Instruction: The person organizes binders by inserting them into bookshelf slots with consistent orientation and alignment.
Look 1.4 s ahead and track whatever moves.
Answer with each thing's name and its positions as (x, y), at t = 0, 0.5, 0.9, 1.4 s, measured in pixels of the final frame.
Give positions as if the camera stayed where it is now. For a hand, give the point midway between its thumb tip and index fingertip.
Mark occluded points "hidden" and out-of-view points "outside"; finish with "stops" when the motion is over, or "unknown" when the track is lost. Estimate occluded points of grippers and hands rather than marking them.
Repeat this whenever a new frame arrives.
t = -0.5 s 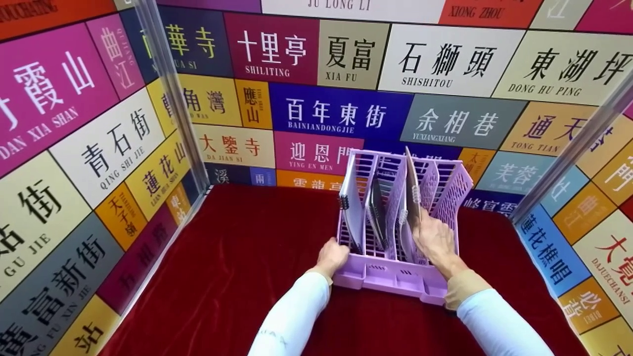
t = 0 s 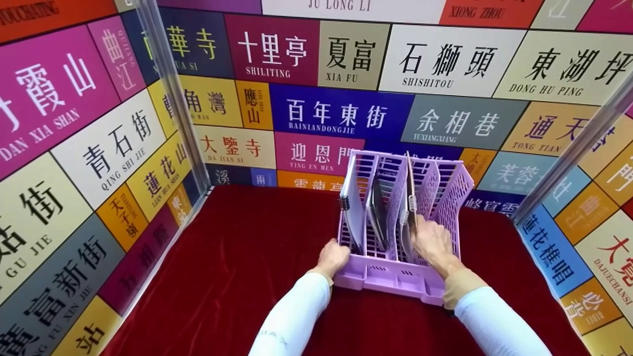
right hand: (420, 220) (420, 231) (416, 234) unknown

